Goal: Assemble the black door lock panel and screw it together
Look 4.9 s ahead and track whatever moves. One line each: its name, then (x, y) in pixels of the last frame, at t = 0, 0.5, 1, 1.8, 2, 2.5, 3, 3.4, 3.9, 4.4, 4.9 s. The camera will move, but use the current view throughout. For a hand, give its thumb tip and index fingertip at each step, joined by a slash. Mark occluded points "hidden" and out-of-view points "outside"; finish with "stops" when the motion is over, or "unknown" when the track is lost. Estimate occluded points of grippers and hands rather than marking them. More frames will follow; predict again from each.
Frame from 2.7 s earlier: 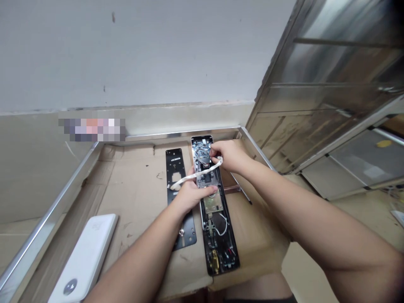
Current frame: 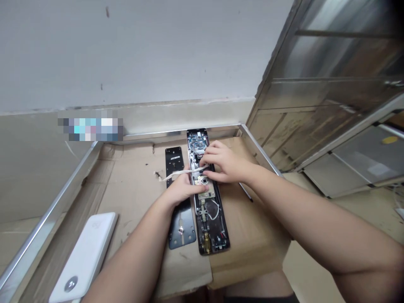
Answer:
black metal back plate: (179, 196) (179, 196) (179, 196) (167, 191) (163, 188) (145, 192) (155, 191) (148, 191) (178, 196) (195, 193) (208, 193)
white wrapped cable with connector: (181, 173) (204, 202) (270, 127) (239, 138) (235, 135) (182, 167) (180, 185) (177, 184) (185, 165) (178, 168) (211, 210)
left hand: (209, 188)/(204, 168) (209, 190)/(201, 160) (184, 180)/(168, 172) (168, 166)/(164, 161) (165, 162)/(161, 160) (161, 156)/(168, 145) (167, 157)/(172, 146) (162, 155)/(165, 148) (185, 162)/(185, 160) (192, 163)/(190, 162) (201, 168)/(194, 167)
right hand: (206, 173)/(202, 169) (204, 170)/(214, 168) (227, 135)/(228, 144) (209, 159)/(216, 161) (207, 161)/(212, 161) (199, 174)/(207, 179) (197, 177)/(206, 180) (198, 177)/(207, 180) (200, 167)/(207, 174) (201, 168)/(206, 174) (216, 162)/(214, 150)

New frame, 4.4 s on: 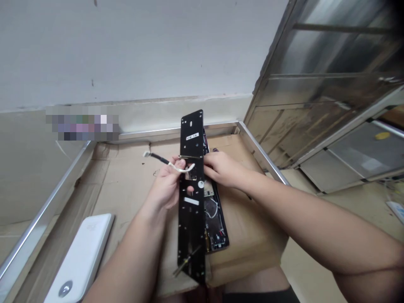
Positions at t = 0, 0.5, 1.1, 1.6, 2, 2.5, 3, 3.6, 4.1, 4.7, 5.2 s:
black metal back plate: (192, 192) (205, 192) (205, 191) (206, 193) (204, 188) stops
white wrapped cable with connector: (175, 167) (208, 209) (208, 209) (208, 209) (208, 209) (208, 209) (208, 209) (208, 209) (200, 209) (194, 154) (195, 157)
left hand: (189, 162)/(187, 161) (199, 167)/(191, 165) (194, 166)/(189, 160) (198, 167)/(191, 160) (197, 164)/(194, 160) (199, 168)/(196, 161) (200, 172)/(198, 164) (204, 170)/(199, 164) (204, 171)/(198, 164) (206, 172)/(197, 162) (208, 178)/(197, 161)
right hand: (198, 167)/(203, 173) (214, 160)/(212, 148) (201, 163)/(198, 160) (200, 162)/(199, 161) (200, 156)/(199, 157) (198, 155)/(197, 155) (202, 159)/(200, 149) (210, 160)/(209, 151) (204, 180)/(203, 181) (201, 167)/(207, 168) (202, 166)/(208, 168)

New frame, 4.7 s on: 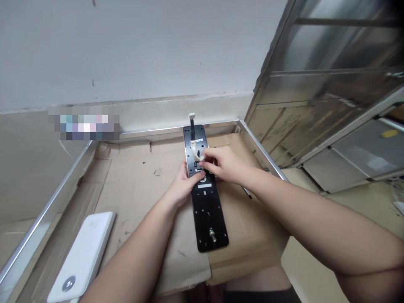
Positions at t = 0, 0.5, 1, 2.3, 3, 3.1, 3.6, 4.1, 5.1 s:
white wrapped cable with connector: (194, 152) (195, 156) (199, 147) (212, 140) (211, 197) stops
purple and red handled screwdriver: (246, 192) (246, 192) (246, 192) (246, 192) (246, 192) (246, 192) (231, 169) (231, 169) (234, 126)
left hand: (206, 171)/(197, 160) (207, 177)/(197, 160) (207, 182)/(189, 155) (206, 183)/(202, 177) (144, 164)/(140, 159) (146, 163)/(143, 161) (144, 163)/(144, 163) (144, 163)/(143, 164) (183, 162)/(180, 157)
right hand: (201, 165)/(207, 167) (202, 165)/(207, 167) (202, 167)/(208, 167) (205, 159)/(207, 164) (216, 159)/(214, 158) (219, 156)/(218, 153) (224, 171)/(224, 163) (221, 162)/(223, 156) (244, 116)/(263, 99)

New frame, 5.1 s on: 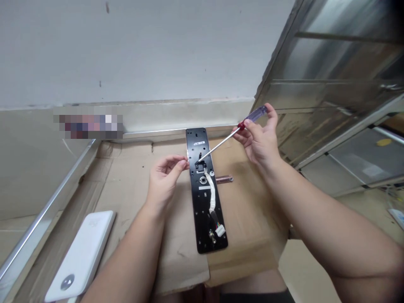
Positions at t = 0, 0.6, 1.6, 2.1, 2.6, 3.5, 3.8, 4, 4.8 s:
white wrapped cable with connector: (213, 199) (213, 199) (213, 199) (213, 199) (213, 199) (168, 164) (162, 185) stops
purple and red handled screwdriver: (237, 130) (234, 129) (229, 131) (229, 128) (227, 131) (275, 141) (256, 192) (253, 201) (254, 211)
left hand: (186, 164)/(183, 159) (189, 163)/(187, 159) (185, 159)/(182, 156) (187, 159)/(184, 156) (187, 160)/(184, 152) (194, 166)/(196, 171) (208, 181)/(194, 161) (210, 189)/(197, 158) (209, 197)/(198, 156)
right hand: (246, 121)/(264, 105) (245, 122)/(267, 105) (240, 124)/(261, 109) (237, 127)/(263, 106) (237, 126)/(259, 108) (273, 139)/(342, 74) (254, 194)/(320, 146) (254, 201)/(308, 164) (258, 216)/(319, 211)

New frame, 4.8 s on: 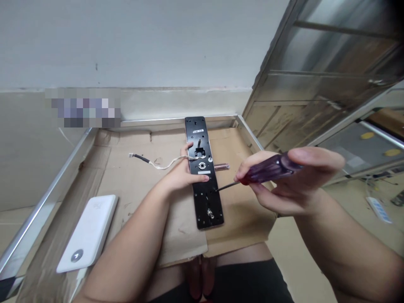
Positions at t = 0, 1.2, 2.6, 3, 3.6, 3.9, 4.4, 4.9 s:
purple and red handled screwdriver: (249, 178) (249, 186) stops
right hand: (252, 190)/(300, 163) (266, 204)/(312, 180) (265, 193)/(293, 175) (272, 193)/(291, 179) (271, 195)/(305, 174) (264, 185)/(298, 181) (265, 188)/(299, 177) (260, 192)/(293, 180)

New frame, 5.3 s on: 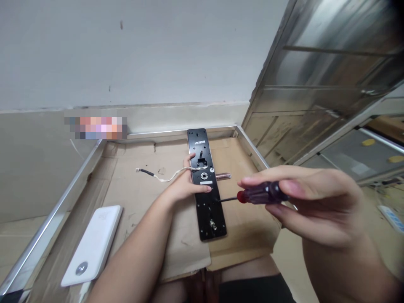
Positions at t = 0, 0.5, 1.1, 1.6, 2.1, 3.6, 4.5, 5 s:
purple and red handled screwdriver: (246, 196) (245, 192) (247, 199) (247, 199) (247, 200) (232, 138) (222, 135) (221, 134)
left hand: (212, 189)/(198, 153) (212, 189)/(197, 153) (212, 190)/(193, 152) (211, 190)/(196, 153) (209, 191)/(196, 153) (148, 169)/(147, 167) (180, 156)/(177, 154) (185, 158)/(182, 154)
right hand: (267, 210)/(285, 194) (260, 202)/(281, 190) (267, 210)/(291, 197) unknown

